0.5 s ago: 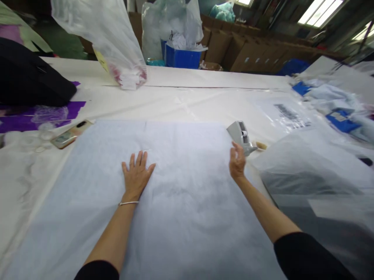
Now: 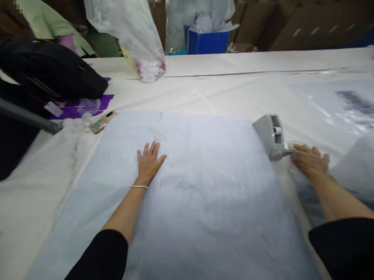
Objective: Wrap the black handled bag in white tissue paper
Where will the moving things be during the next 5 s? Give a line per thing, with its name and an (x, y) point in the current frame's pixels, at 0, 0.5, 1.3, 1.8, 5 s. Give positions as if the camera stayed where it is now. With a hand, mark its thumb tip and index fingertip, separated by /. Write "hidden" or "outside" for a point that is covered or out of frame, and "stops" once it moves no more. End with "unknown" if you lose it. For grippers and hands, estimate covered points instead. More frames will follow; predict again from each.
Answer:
white tissue paper bundle: (172, 194) (172, 194) (189, 223) (183, 244) (188, 256)
left hand: (164, 155)/(159, 143) (155, 147)/(149, 137) outside outside outside
right hand: (291, 152)/(293, 153) (286, 221)/(289, 220) outside outside (289, 155)/(284, 159)

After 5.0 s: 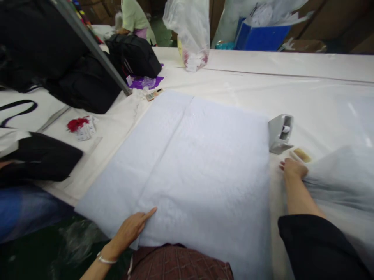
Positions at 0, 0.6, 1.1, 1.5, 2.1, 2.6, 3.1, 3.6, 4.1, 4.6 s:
white tissue paper bundle: (190, 171) (190, 171) (190, 171) (190, 171) (185, 166) (184, 163) (184, 160) (181, 158) (188, 163) (184, 162)
left hand: (143, 219)/(156, 208) (146, 222)/(159, 207) (149, 222)/(158, 207) (158, 207)/(159, 192) (170, 194)/(173, 177) (169, 178)/(170, 163) (169, 165)/(172, 152) (156, 139)/(151, 130) (155, 124)/(153, 123) (156, 122)/(153, 122)
right hand: (286, 148)/(282, 151) (163, 178)/(167, 180) (186, 175)/(190, 175) (212, 194)/(219, 182) (208, 180)/(217, 170) (190, 175)/(198, 165) (187, 170)/(195, 159) (184, 166)/(191, 157) (196, 188)/(202, 177) (197, 190)/(203, 180)

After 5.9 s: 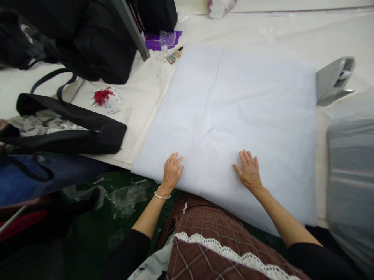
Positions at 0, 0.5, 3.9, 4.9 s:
white tissue paper bundle: (234, 124) (243, 132) (250, 113) (225, 117)
left hand: (181, 166)/(182, 158) (184, 177)/(183, 164) (188, 183)/(190, 180) (190, 189)/(191, 179)
right hand: (235, 165)/(240, 152) (236, 171)/(238, 159) unknown

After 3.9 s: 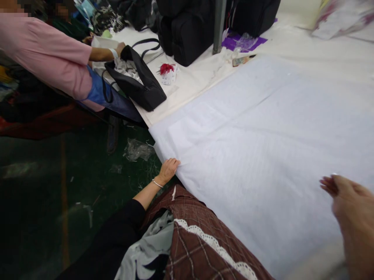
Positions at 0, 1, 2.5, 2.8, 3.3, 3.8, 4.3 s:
white tissue paper bundle: (272, 148) (243, 137) (237, 139) (239, 144) (240, 148) (237, 143) (235, 146)
left hand: (176, 165)/(179, 164) (175, 170)/(180, 164) (172, 158)/(175, 158) (168, 139)/(165, 134) (168, 139)/(169, 140) stops

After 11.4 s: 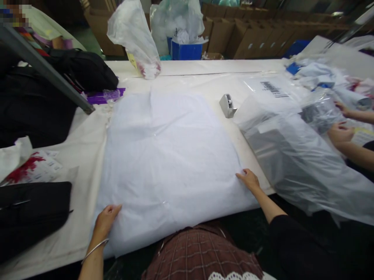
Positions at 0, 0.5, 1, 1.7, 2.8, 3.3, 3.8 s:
white tissue paper bundle: (169, 159) (183, 159) (177, 154) (172, 146) (167, 139) (167, 135) (167, 134)
left hand: (120, 205)/(116, 212) (117, 209)/(113, 213) (140, 153)/(135, 144) (144, 130)/(137, 125) (144, 134)/(140, 128) (113, 118)/(109, 123) (123, 114)/(117, 116)
right hand: (237, 173)/(242, 171) (244, 184)/(247, 188) unknown

